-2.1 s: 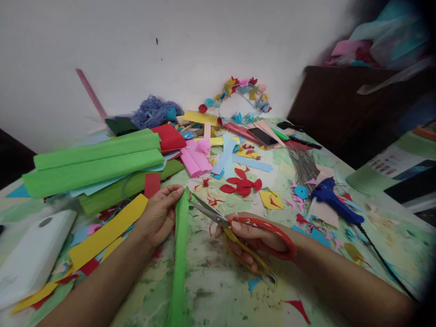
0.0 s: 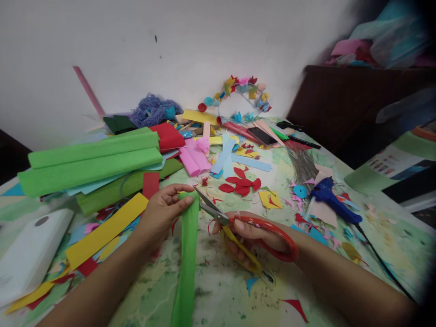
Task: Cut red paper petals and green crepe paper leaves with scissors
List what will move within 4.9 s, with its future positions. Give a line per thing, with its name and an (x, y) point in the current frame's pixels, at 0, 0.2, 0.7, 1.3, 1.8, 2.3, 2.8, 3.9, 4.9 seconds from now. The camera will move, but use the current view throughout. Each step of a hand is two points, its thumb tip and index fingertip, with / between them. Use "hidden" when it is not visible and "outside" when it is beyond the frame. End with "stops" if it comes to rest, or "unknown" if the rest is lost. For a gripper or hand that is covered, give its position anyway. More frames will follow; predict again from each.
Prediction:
scissors with red and yellow handles: (238, 230) (239, 230) (239, 233) (240, 229) (242, 227) (239, 234) (238, 232) (237, 231) (237, 196)
green crepe paper strip: (188, 254) (195, 256) (167, 256) (147, 244) (150, 247) (165, 249) (159, 248) (156, 244) (170, 235)
left hand: (197, 199)/(193, 188) (200, 204)/(199, 181) (189, 216)/(196, 189) (188, 197)/(181, 207) (186, 200)/(185, 207) (190, 210)/(196, 207) (192, 211)/(191, 214) (188, 199)/(183, 210) (200, 205)/(197, 196)
right hand: (234, 220)/(216, 237) (234, 225)/(219, 240) (239, 233)/(221, 247) (241, 232)/(218, 239) (245, 231)/(214, 235) (237, 249)/(211, 238) (243, 236)/(212, 238) (240, 239)/(214, 240) (243, 201)/(240, 193)

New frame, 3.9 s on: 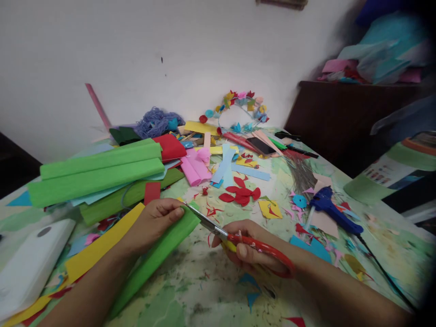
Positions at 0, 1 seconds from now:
scissors with red and yellow handles: (236, 242) (237, 205)
green crepe paper strip: (157, 255) (170, 246)
left hand: (188, 209)/(184, 220) (200, 215)/(197, 206)
right hand: (238, 249)/(214, 251) (243, 211)/(240, 203)

